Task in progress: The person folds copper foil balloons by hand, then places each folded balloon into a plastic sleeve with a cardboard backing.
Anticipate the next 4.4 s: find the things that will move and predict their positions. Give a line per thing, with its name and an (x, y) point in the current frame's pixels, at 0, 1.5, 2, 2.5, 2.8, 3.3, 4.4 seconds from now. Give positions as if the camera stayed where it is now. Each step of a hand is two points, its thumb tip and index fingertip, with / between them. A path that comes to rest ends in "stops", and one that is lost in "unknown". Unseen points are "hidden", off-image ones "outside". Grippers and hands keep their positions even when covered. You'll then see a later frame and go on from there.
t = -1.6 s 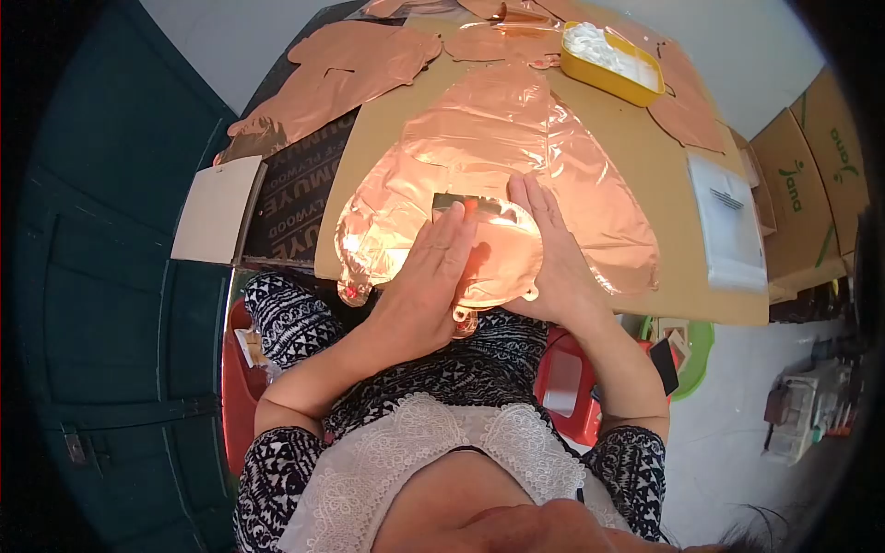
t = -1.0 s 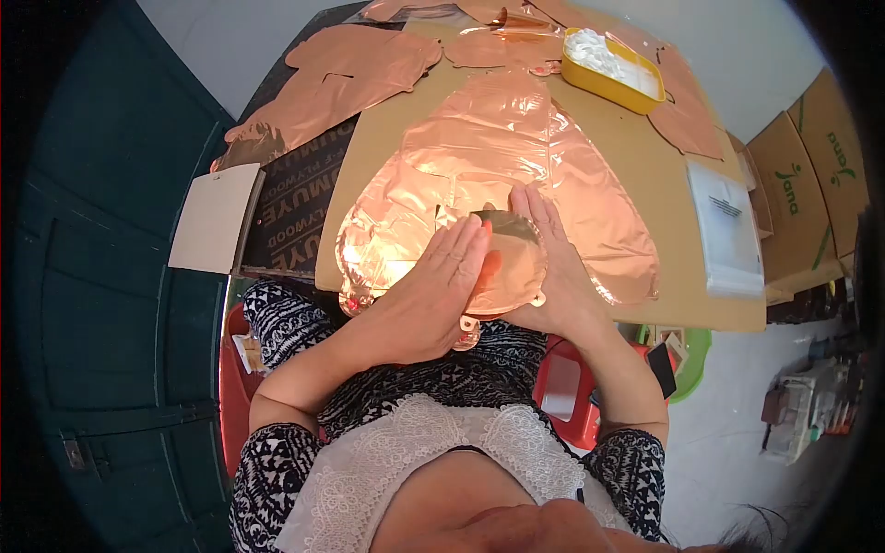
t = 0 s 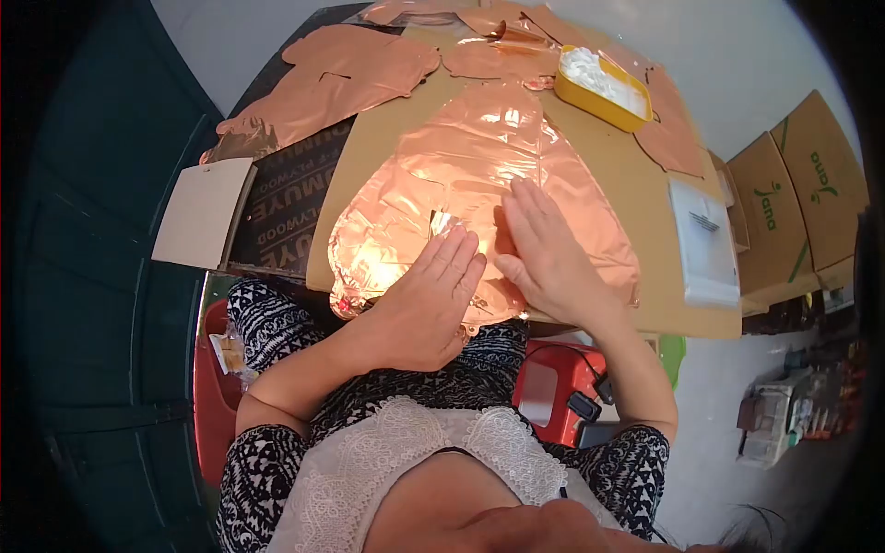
left hand: (460, 331)/(479, 257) (361, 196)/(358, 199) (362, 197)/(357, 200) (360, 186)/(356, 198) (382, 175)/(370, 185) (441, 141)/(408, 131) (373, 205)/(366, 210)
right hand: (498, 259)/(514, 199) (482, 259)/(498, 196) (480, 260)/(497, 196) unknown

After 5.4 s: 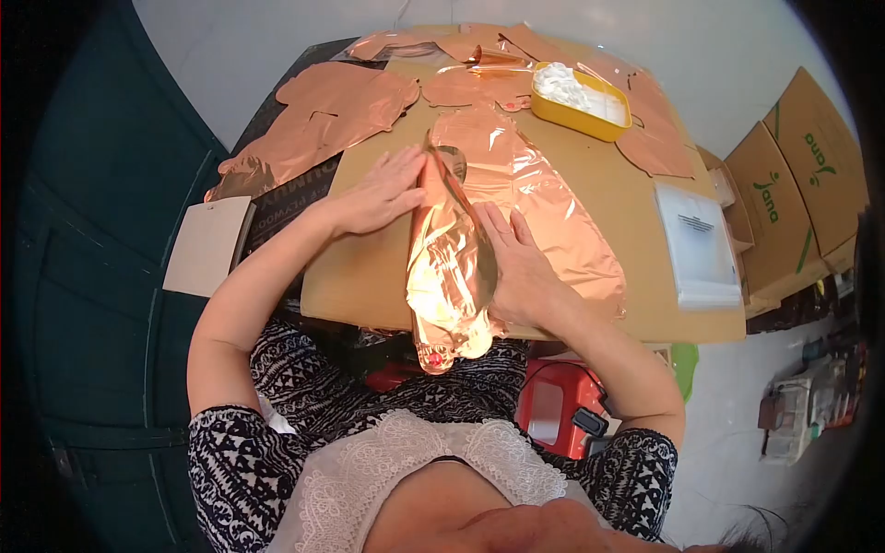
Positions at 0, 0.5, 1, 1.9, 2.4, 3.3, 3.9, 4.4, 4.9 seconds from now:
left hand: (421, 196)/(421, 154) (455, 217)/(454, 168) (460, 230)/(458, 169) (456, 256)/(456, 172) (457, 255)/(455, 170) unknown
right hand: (489, 291)/(482, 211) (485, 286)/(479, 215) (523, 241)/(512, 218) (602, 299)/(615, 307) (609, 284)/(628, 281) (599, 266)/(619, 232) (474, 294)/(467, 268) (513, 199)/(517, 164) (498, 212)/(513, 166)

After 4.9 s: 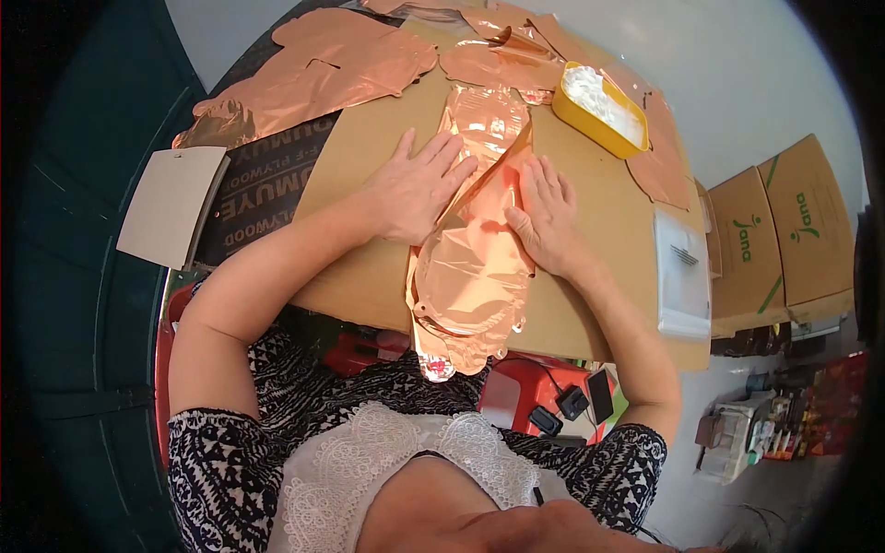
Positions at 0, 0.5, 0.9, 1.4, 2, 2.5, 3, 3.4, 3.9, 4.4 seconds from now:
left hand: (443, 220)/(467, 156) (440, 207)/(469, 154) (459, 190)/(464, 143) (460, 209)/(461, 147) (453, 214)/(463, 149) (453, 214)/(464, 150) (456, 214)/(464, 150) (433, 178)/(453, 141) (411, 226)/(449, 216) (414, 228)/(451, 215)
right hand: (507, 212)/(529, 165) (488, 237)/(505, 173) (486, 241)/(503, 175) (507, 227)/(527, 171) (498, 195)/(524, 145) (499, 138)/(524, 111) (500, 303)/(511, 229) (498, 311)/(508, 234) (500, 328)/(510, 240) (477, 313)/(466, 281)

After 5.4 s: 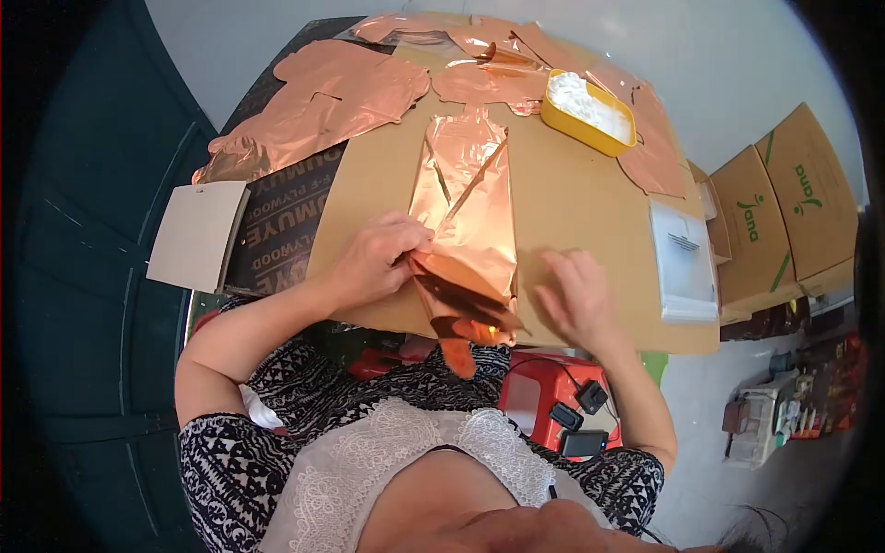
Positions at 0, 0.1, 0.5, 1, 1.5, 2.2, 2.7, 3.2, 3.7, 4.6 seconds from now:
copper foil balloon: (466, 242) (463, 247) (454, 266) (467, 201) (461, 198) (455, 193) (451, 193) (453, 256) (460, 313) (443, 313)
left hand: (417, 258)/(426, 245) (414, 265)/(421, 252) (414, 301)/(419, 283) (418, 239)/(417, 244) (422, 219)/(416, 232) (454, 242)/(458, 172) (454, 238)/(443, 181) (446, 310)/(444, 247) (382, 320)/(379, 300) (395, 332)/(390, 338)
right hand: (543, 289)/(550, 258) (526, 290)/(525, 258) (509, 306)/(501, 288) (509, 254)/(509, 257) (501, 259)/(525, 205) (492, 245)/(516, 181) (508, 234)/(527, 196) (513, 353)/(494, 369) (490, 338)/(469, 329) (473, 349)/(456, 336)

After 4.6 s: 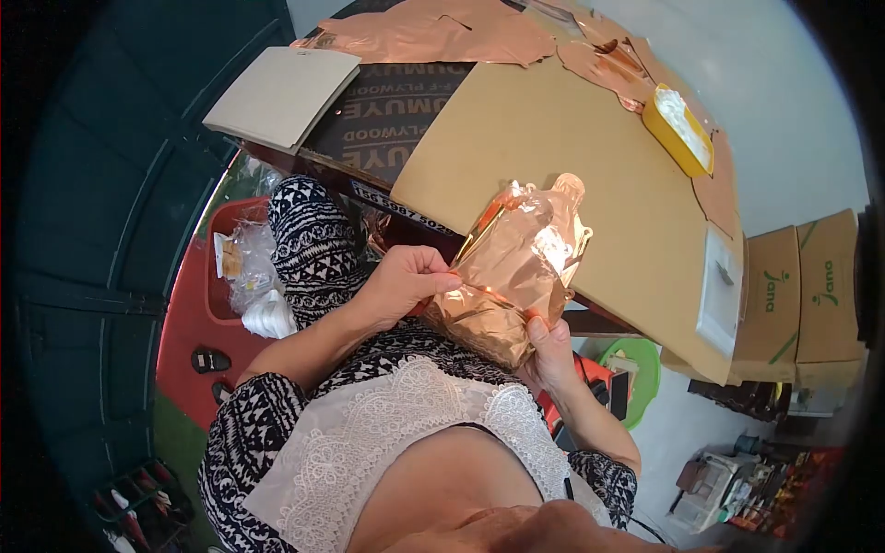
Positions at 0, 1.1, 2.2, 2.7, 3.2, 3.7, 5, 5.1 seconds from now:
copper foil balloon: (514, 272) (502, 272) (494, 273) (497, 282) (494, 282) (477, 315) (484, 327) (482, 326)
left hand: (458, 279)/(449, 284) (444, 275)/(441, 281) (443, 274)/(447, 271) (442, 273)/(442, 277) (450, 266)/(457, 271) (440, 274)/(457, 271) (465, 276)/(457, 282) (465, 273)/(457, 279)
right hand: (534, 322)/(513, 303) (516, 305)/(500, 302) (525, 318)/(508, 311) (523, 310)/(509, 310) (519, 298)/(506, 299) (519, 307)/(507, 296) (535, 304)/(516, 309) (538, 302)/(519, 309)

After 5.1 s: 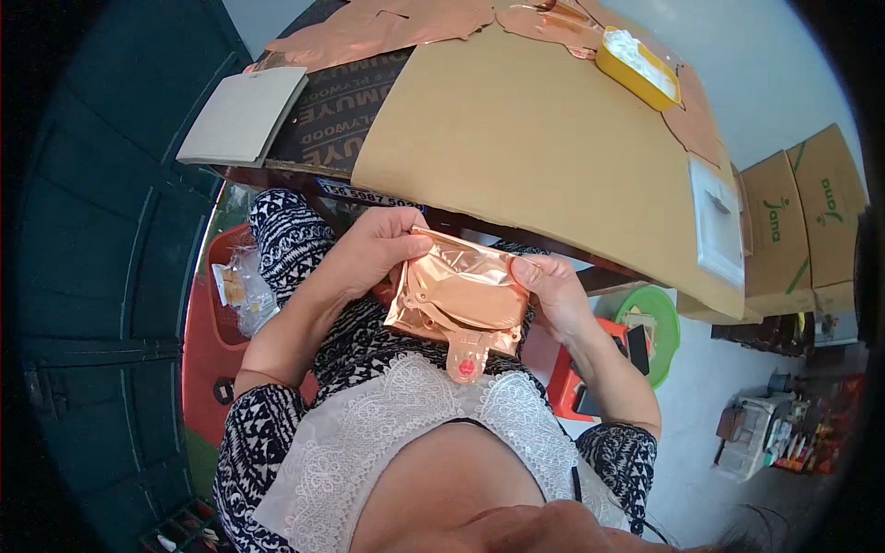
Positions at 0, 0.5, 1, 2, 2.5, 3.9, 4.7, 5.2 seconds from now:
copper foil balloon: (460, 293) (467, 257) (475, 227) (480, 161) (480, 166) (485, 204) (482, 201) (639, 176)
left hand: (431, 242)/(425, 251) (437, 222)/(449, 224) (445, 215)/(452, 208) (455, 165)/(467, 152) (457, 170)/(469, 160) (503, 208)/(543, 176) (500, 161)/(530, 111) (272, 101)/(251, 98)
right hand: (514, 259)/(497, 271) (533, 224)/(512, 237) (540, 200)/(515, 196) (501, 205)/(507, 189) (492, 218)/(497, 187) (505, 241)/(501, 206) (513, 236)/(508, 204) (664, 196)/(658, 200)

